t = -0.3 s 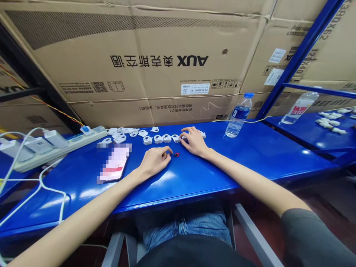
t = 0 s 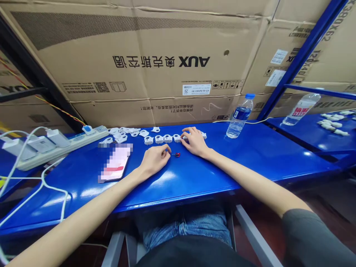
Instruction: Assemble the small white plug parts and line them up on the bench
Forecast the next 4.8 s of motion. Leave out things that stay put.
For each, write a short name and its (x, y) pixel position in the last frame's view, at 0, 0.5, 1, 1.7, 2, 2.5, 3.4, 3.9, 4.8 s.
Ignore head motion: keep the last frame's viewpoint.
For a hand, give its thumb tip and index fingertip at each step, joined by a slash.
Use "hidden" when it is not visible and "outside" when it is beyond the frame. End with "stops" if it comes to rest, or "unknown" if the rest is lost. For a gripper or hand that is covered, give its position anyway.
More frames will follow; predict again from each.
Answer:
left hand: (166, 153)/(170, 154) (163, 150)/(166, 151) (161, 147)/(164, 146) (162, 143)/(161, 139) (162, 142)/(161, 140) (160, 140)/(161, 143) (171, 153)/(171, 154) (170, 153)/(170, 155) (157, 138)/(157, 140)
right hand: (181, 139)/(181, 139) (176, 139)/(176, 136) (170, 142)/(170, 140) (170, 140)/(169, 139) (170, 139)/(168, 138) (170, 140)/(167, 139) (172, 140)/(170, 139) (172, 140)/(170, 138) (163, 139)/(162, 138)

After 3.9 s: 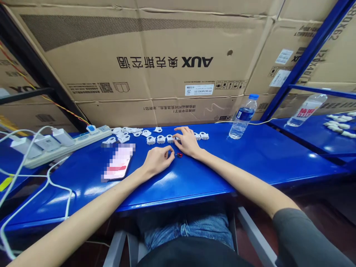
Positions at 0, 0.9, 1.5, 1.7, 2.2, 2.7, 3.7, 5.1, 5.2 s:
white plug part with ring: (161, 139) (160, 134) (172, 134) (170, 136) (169, 137) (175, 133) (162, 135) hidden hidden
white plug part with ring: (151, 140) (151, 140) (151, 140) (151, 140) (151, 140) (151, 140) (151, 140) (159, 134) (163, 132)
left hand: (172, 153)/(172, 155) (159, 138)/(160, 140) (167, 142)/(166, 140) (168, 143)/(167, 140) (167, 142)/(166, 144) (171, 152)/(171, 153) (169, 154)/(170, 155) (165, 146)/(167, 148) (164, 145)/(166, 146)
right hand: (174, 140)/(173, 139) (165, 139)/(165, 138) (180, 137)/(178, 136) (178, 139)/(175, 138) (177, 140)/(175, 139) (181, 136)/(179, 135) (165, 136)/(166, 136) (163, 134)/(162, 134) (170, 136)/(168, 134)

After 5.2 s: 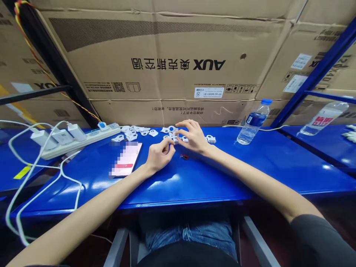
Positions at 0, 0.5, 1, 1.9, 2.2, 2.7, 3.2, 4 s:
white plug part with ring: (173, 133) (182, 139) (180, 140) (182, 139) (184, 137) (181, 136) (161, 140) (160, 139)
left hand: (172, 145)/(174, 147) (176, 146)/(176, 143) (177, 146)/(176, 147) (177, 150)/(176, 152) (179, 156)/(178, 157) (178, 158)/(180, 158) (180, 164)/(179, 166) (180, 157)/(180, 159)
right hand: (178, 137)/(176, 136) (189, 143)/(185, 141) (187, 145)/(183, 144) (187, 143)/(184, 142) (188, 143)/(185, 141) (186, 141)/(184, 139) (163, 140)/(163, 139) (181, 146)/(179, 138)

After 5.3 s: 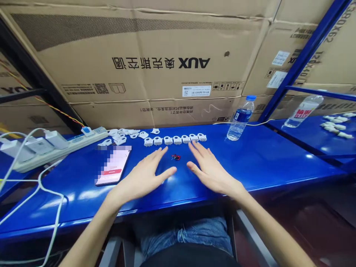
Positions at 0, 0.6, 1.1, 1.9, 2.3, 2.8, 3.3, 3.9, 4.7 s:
white plug part with ring: (202, 137) (202, 137) (202, 137) (202, 137) (200, 137) (201, 138) (182, 135) (176, 140) (176, 138)
left hand: (175, 170)/(168, 149) (135, 158)/(143, 144) (144, 138)/(149, 127) (166, 171)/(163, 160) (174, 159)/(178, 157) (177, 155)/(179, 156) (172, 141)/(174, 142) (172, 142)/(173, 143) (171, 141)/(174, 138)
right hand: (184, 162)/(187, 143) (214, 157)/(205, 140) (211, 136)/(195, 126) (184, 165)/(187, 151) (205, 138)/(200, 131) (203, 141)/(203, 138) (187, 141)/(185, 138) (182, 146)/(180, 145) (183, 144)/(180, 142)

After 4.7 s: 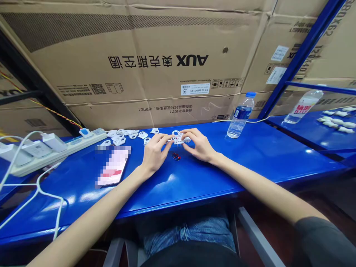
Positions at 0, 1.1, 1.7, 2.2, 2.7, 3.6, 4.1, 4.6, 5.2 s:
white plug part with ring: (177, 137) (201, 135) hidden hidden hidden hidden hidden hidden hidden
white plug part with ring: (193, 136) (193, 136) (193, 135) (177, 137) (176, 139) (180, 135) (194, 133) (193, 135) (194, 136)
left hand: (172, 141)/(175, 138) (175, 153)/(178, 154) (175, 144)/(175, 143) (175, 141)/(173, 141) (173, 141)/(172, 140) (172, 141)/(174, 139) (178, 159)/(179, 158) (177, 156)/(179, 158) (176, 150)/(180, 149)
right hand: (184, 143)/(181, 141) (207, 135)/(202, 132) (195, 140)/(194, 135) (182, 145)/(179, 139) (181, 146)/(179, 140) (182, 143)/(181, 137) (197, 137)/(197, 134) (196, 140)/(196, 136) (198, 140)/(198, 137)

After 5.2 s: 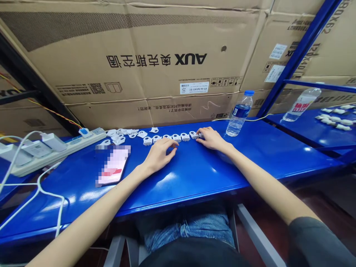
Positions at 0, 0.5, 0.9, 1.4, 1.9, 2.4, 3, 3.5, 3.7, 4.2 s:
white plug part with ring: (185, 136) (185, 136) (185, 137) (178, 136) (175, 138) (175, 137) (174, 138) (184, 132) (186, 135) (185, 136)
left hand: (175, 149)/(179, 148) (171, 143)/(174, 139) (170, 144)/(173, 140) (170, 140)/(170, 139) (173, 140)/(172, 139) (174, 139)/(170, 138) (175, 139)/(169, 137) (170, 149)/(172, 149) (169, 152)/(171, 151) (171, 153)/(172, 153)
right hand: (197, 139)/(197, 136) (194, 139)/(191, 133) (186, 142)/(185, 137) (182, 143)/(180, 137) (178, 146)/(176, 137) (178, 146)/(175, 137) (178, 147)/(175, 141) (185, 138)/(186, 132) (187, 139)/(188, 134) (187, 141)/(188, 136)

